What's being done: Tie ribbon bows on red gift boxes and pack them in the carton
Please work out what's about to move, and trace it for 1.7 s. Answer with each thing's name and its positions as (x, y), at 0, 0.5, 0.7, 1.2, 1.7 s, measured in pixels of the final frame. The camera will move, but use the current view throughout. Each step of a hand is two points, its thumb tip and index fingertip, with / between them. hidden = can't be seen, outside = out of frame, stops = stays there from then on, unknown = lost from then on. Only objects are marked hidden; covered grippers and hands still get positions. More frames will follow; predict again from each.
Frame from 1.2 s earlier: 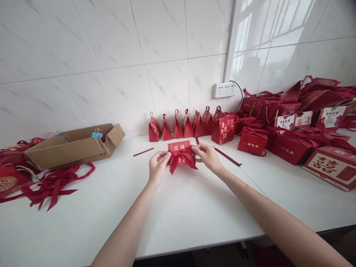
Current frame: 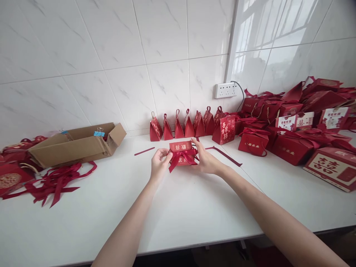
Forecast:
red gift box with ribbon bow: (182, 154) (182, 154) (182, 154) (183, 153) (199, 137)
left hand: (172, 153)/(168, 153) (187, 166)/(185, 166) (185, 165)/(184, 166) (165, 152)/(161, 156) (161, 153)/(157, 158)
right hand: (190, 167)/(189, 139) (189, 167)/(188, 143) (189, 167)/(189, 143) (189, 165)/(190, 141) (206, 133)/(191, 143)

